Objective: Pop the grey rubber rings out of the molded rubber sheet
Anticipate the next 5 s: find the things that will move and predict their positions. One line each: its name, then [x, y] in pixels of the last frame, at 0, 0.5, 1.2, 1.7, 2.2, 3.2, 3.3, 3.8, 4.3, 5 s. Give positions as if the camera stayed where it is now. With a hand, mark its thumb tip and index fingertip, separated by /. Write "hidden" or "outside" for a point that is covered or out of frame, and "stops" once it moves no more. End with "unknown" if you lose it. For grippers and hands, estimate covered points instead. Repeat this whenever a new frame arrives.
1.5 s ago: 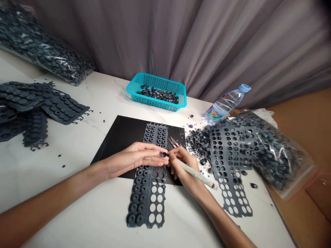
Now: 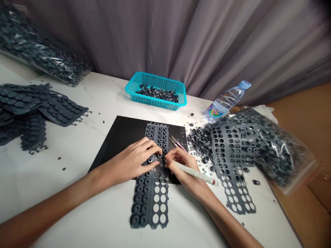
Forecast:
left hand: [158, 161]/[162, 155] [159, 160]/[163, 155] [159, 156]/[161, 158] [161, 154]/[163, 155] [160, 156]/[163, 156] [159, 157]/[164, 158] [158, 157]/[164, 158] [156, 157]/[166, 157] [157, 156]/[165, 155] [163, 160]/[165, 157]

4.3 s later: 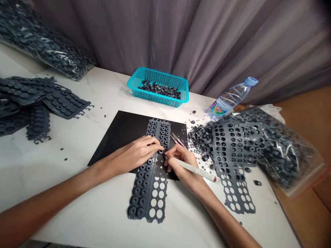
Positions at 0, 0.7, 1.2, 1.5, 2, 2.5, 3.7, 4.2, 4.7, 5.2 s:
white craft knife: [192, 168] [191, 169] [194, 168] [192, 169] [191, 171] [201, 168] [202, 160] [205, 161] [195, 155] [189, 152]
small grey rubber ring: [161, 152] [161, 153] [164, 152] [163, 153] [162, 153] [158, 137] [164, 150] [165, 151] [161, 149] [161, 149]
left hand: [156, 151]/[165, 151] [161, 155]/[164, 153] [161, 149]/[163, 153] [158, 151]/[163, 154] [158, 155]/[164, 155] [157, 132]/[159, 134] [162, 146]/[168, 149] [162, 142]/[168, 151] [162, 144]/[167, 150] [159, 143]/[163, 148]
right hand: [168, 158]/[169, 158] [168, 157]/[169, 160] [169, 154]/[170, 155] [168, 157]/[168, 157] [168, 157]/[169, 161] [175, 146]/[175, 149] [182, 138]/[182, 142] [180, 139]/[179, 142] [176, 141]/[175, 143] [174, 144]/[175, 139]

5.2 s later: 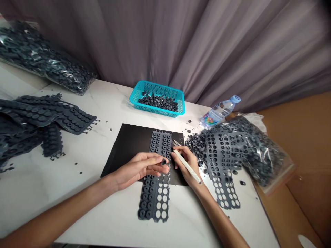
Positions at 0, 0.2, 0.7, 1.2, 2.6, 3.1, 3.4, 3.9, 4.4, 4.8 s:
white craft knife: [187, 165] [186, 165] [184, 169] [172, 173] stops
small metal snips: [178, 144] [178, 144] [178, 144] [178, 144] [175, 161] [175, 164] [175, 166] stops
left hand: [163, 157]/[166, 160] [162, 157]/[169, 160] [160, 165]/[166, 163] [163, 168]/[167, 163] [164, 157]/[162, 154] [165, 164]/[165, 158] [166, 166]/[166, 160] [166, 167]/[166, 160] [166, 169]/[167, 162] [166, 170]/[167, 163]
right hand: [174, 154]/[174, 149] [173, 154]/[174, 148] [172, 155]/[172, 151] [175, 160]/[168, 148] [179, 168]/[174, 154] [179, 170]/[173, 158] stops

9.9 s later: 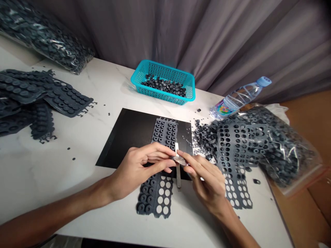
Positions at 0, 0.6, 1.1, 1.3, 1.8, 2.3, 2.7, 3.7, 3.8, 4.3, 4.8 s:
small metal snips: [183, 161] [185, 162] [183, 161] [182, 161] [183, 162] [192, 154] [188, 147] [183, 161] stops
right hand: [187, 167]/[181, 150] [189, 167]/[182, 152] [188, 167]/[181, 150] [187, 167]/[181, 151] [188, 168]/[182, 151] [194, 159]/[189, 145] [192, 152]/[187, 141] [186, 167]/[182, 150] stops

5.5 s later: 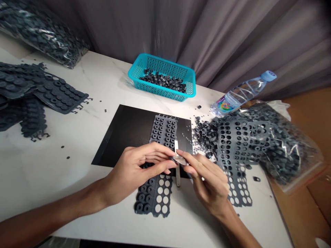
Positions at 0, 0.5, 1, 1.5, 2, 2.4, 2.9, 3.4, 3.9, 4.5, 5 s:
small metal snips: [183, 161] [185, 160] [184, 161] [183, 160] [182, 161] [180, 160] [184, 159] [192, 155] [186, 159] [184, 161] [183, 160]
right hand: [187, 168]/[180, 150] [187, 166]/[182, 151] [188, 167]/[182, 150] [187, 167]/[182, 150] [186, 167]/[183, 149] [185, 168]/[181, 149] [186, 165]/[182, 151] [195, 160]/[187, 148] [187, 164]/[184, 148] [185, 166]/[181, 150] [186, 166]/[181, 150]

